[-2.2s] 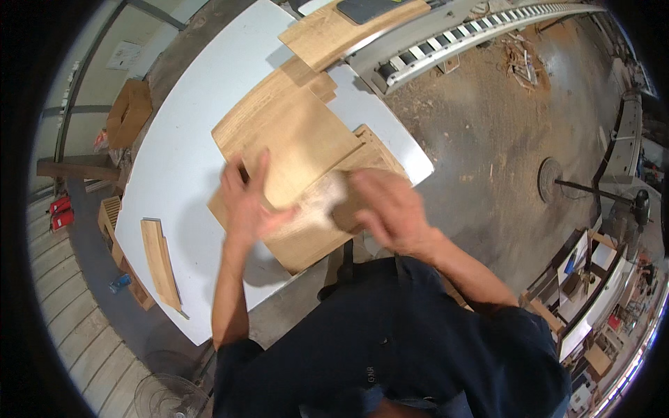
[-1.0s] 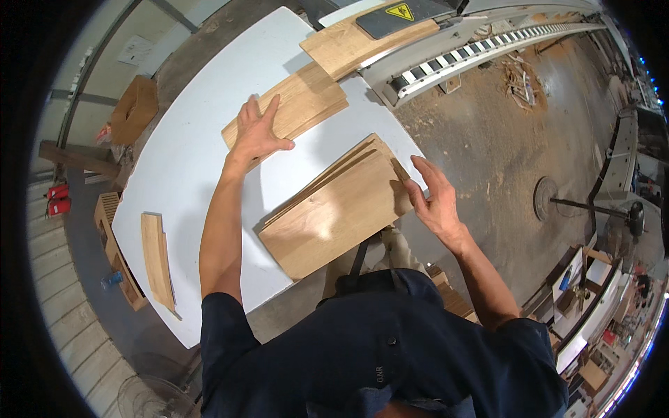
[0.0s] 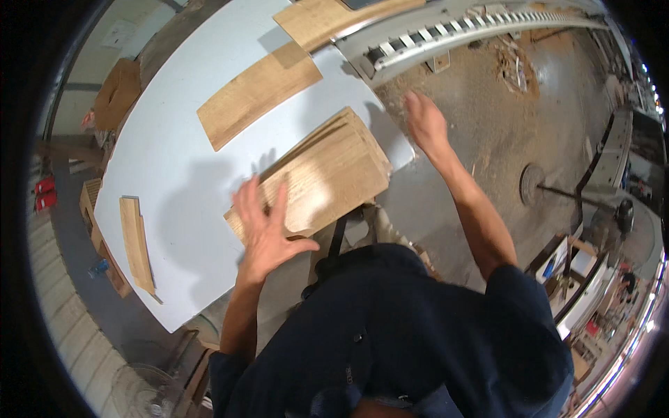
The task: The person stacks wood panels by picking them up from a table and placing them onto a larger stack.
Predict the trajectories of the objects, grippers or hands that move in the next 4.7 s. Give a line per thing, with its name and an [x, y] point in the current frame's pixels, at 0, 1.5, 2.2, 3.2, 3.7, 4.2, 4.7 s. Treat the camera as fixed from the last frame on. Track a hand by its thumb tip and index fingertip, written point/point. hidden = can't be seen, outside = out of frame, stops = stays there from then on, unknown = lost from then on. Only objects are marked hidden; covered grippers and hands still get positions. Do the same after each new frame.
stack of light wood panels: [314, 183] [299, 183] [355, 243] outside outside outside outside
left hand: [309, 239]/[270, 184] [292, 227]/[245, 201] [364, 283]/[302, 287] outside outside outside outside
right hand: [395, 102]/[401, 96] [378, 174]/[376, 123] [384, 136]/[367, 116] outside outside outside outside

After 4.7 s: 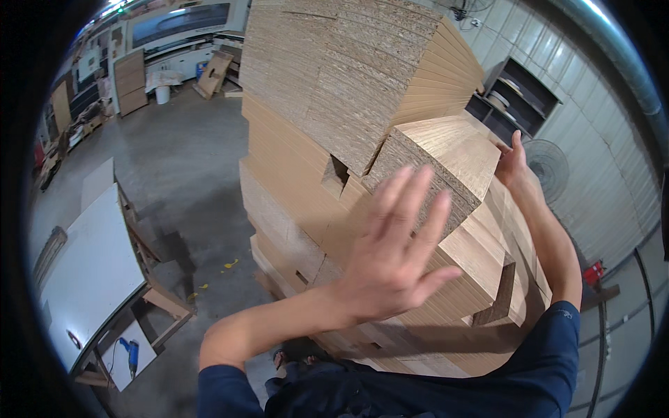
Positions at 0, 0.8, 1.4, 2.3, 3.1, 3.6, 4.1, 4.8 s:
stack of light wood panels: [439, 167] [440, 148] [453, 145] [462, 155] [439, 159] [416, 150] [429, 155] [421, 151]
left hand: [456, 268]/[442, 191] [469, 215]/[481, 161] [471, 210]/[442, 119] unknown
right hand: [515, 130]/[484, 140] [502, 135]/[465, 140] [493, 128]/[461, 132] [490, 131]/[470, 128] [502, 131]/[472, 135] [507, 142]/[479, 151] [504, 140]/[474, 150] [505, 140]/[483, 146]

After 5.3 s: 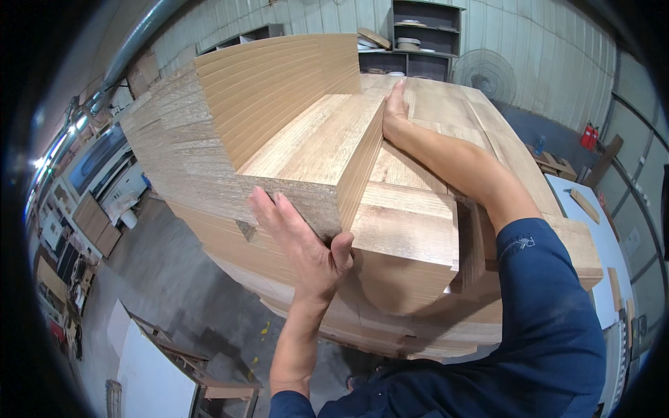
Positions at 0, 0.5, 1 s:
stack of light wood panels: [319, 155] [292, 159] [292, 159]
left hand: [354, 237]/[274, 194] [309, 310]/[271, 303] [439, 396]/[433, 388]
right hand: [401, 81]/[377, 100] [456, 36]/[446, 53] [644, 307]/[638, 308]

